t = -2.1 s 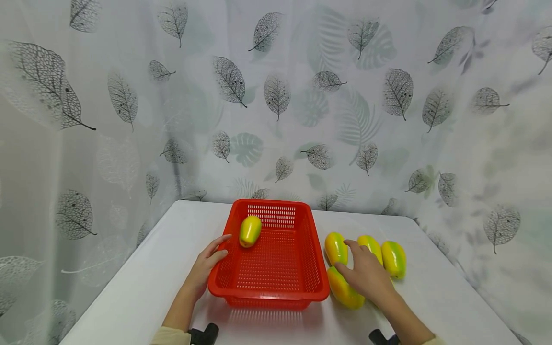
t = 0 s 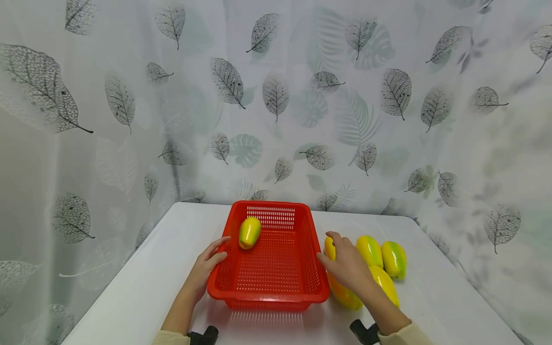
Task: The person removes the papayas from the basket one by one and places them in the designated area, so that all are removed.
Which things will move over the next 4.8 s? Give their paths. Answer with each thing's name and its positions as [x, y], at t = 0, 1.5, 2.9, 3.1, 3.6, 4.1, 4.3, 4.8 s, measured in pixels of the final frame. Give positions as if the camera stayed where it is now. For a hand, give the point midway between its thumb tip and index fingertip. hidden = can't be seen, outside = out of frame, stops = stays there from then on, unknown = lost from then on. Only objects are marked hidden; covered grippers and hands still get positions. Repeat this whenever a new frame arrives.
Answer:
right hand: [326, 246] [308, 242] [298, 238] [296, 237] [293, 235] [286, 233] [282, 234] [275, 234]

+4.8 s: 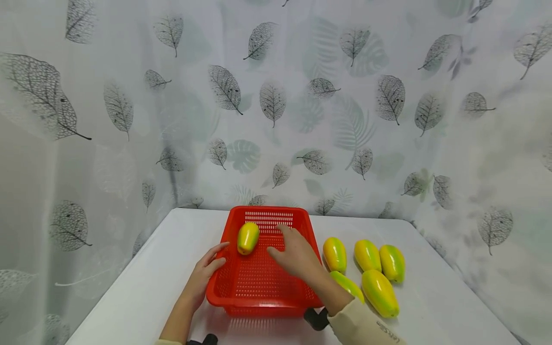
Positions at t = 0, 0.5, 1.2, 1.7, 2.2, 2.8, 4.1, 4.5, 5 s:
right hand: [274, 238] [266, 228] [268, 220] [270, 221] [271, 224] [268, 228] [257, 235] stops

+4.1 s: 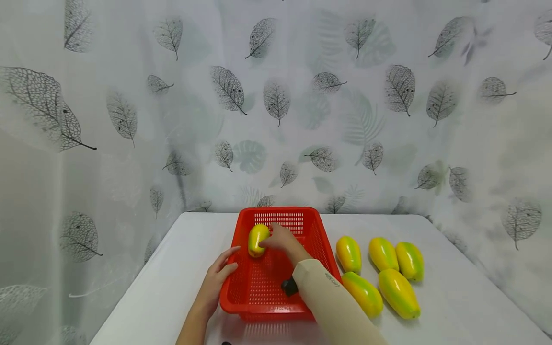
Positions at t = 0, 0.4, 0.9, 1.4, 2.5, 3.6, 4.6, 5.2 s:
yellow-green papaya: [258, 241] [258, 241] [258, 240] [258, 240] [258, 242] [264, 252] [267, 247] [273, 244]
right hand: [267, 237] [265, 239] [263, 238] [261, 237] [262, 234] [257, 247] [259, 242] [265, 238]

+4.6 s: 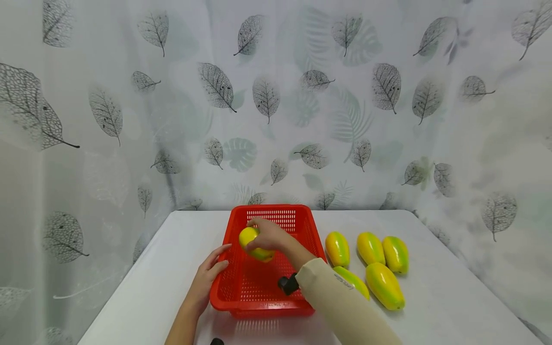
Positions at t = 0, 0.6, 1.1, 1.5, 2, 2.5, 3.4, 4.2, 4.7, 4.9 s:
yellow-green papaya: [256, 244] [263, 241] [266, 238] [271, 237] [281, 237] [288, 237] [299, 237] [311, 239] [323, 240] [328, 241]
right hand: [249, 240] [255, 235] [259, 232] [263, 230] [274, 229] [281, 228] [292, 228] [304, 229] [316, 230] [322, 231]

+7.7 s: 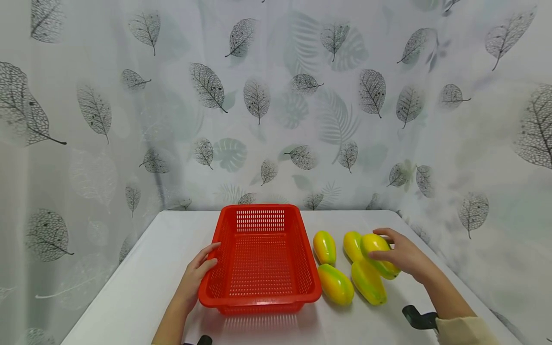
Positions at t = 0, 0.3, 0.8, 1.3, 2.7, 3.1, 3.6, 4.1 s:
yellow-green papaya: [380, 256] [385, 259] [391, 263] [396, 269] [397, 285] [397, 286] [397, 286] hidden
right hand: [373, 243] [379, 246] [386, 250] [390, 256] [390, 272] stops

